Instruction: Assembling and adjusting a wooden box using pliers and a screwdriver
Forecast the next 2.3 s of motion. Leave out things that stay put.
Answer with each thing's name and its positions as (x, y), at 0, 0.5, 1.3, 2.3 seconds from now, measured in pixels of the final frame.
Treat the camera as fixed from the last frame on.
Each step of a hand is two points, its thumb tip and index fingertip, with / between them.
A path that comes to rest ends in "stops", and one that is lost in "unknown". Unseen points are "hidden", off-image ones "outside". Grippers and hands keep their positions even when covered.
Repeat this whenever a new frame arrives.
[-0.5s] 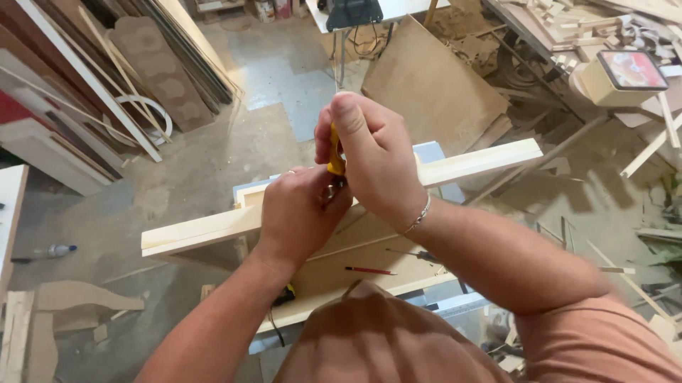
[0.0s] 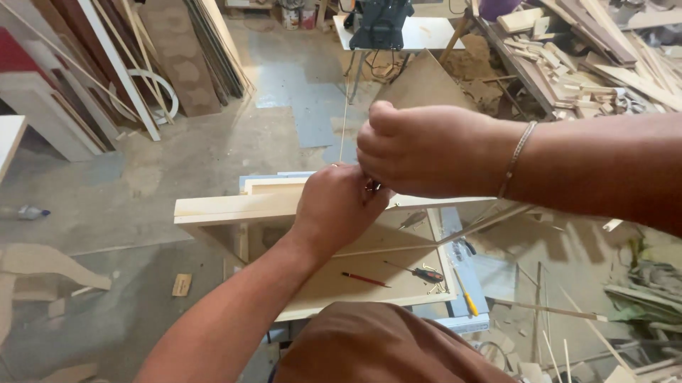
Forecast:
yellow and black screwdriver: (372, 179) (379, 167) (375, 169) (411, 143)
left hand: (385, 187)/(360, 203) (391, 178)/(361, 190) (380, 202)/(361, 185) (360, 201)/(357, 196)
right hand: (398, 162)/(383, 146) (391, 142)/(384, 135) (380, 138)/(390, 144) (433, 138)/(450, 133)

